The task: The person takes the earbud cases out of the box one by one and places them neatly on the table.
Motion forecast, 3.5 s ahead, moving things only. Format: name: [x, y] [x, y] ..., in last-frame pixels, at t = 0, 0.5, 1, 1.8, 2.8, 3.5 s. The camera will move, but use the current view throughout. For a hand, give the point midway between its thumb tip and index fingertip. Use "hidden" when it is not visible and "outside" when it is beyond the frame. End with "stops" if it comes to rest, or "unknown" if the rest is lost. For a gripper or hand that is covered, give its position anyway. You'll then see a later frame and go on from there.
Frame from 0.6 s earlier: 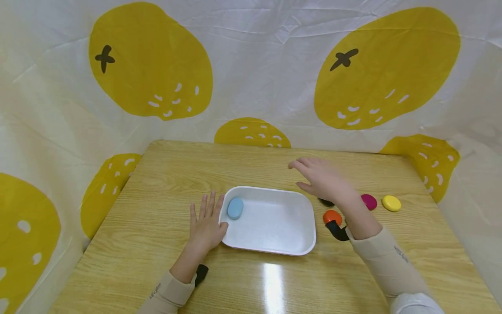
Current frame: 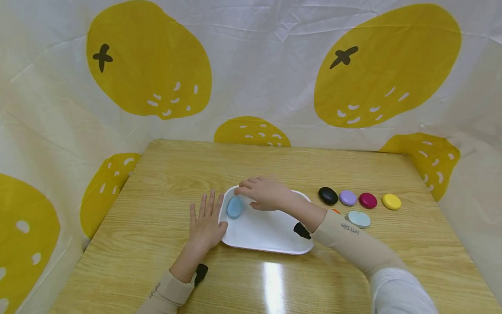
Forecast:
light blue earbud case: [235, 207] [234, 210] [235, 209] [249, 206] [364, 193] [383, 218]
right hand: [242, 201] [233, 214] [232, 215] [244, 212] [358, 196] [379, 219]

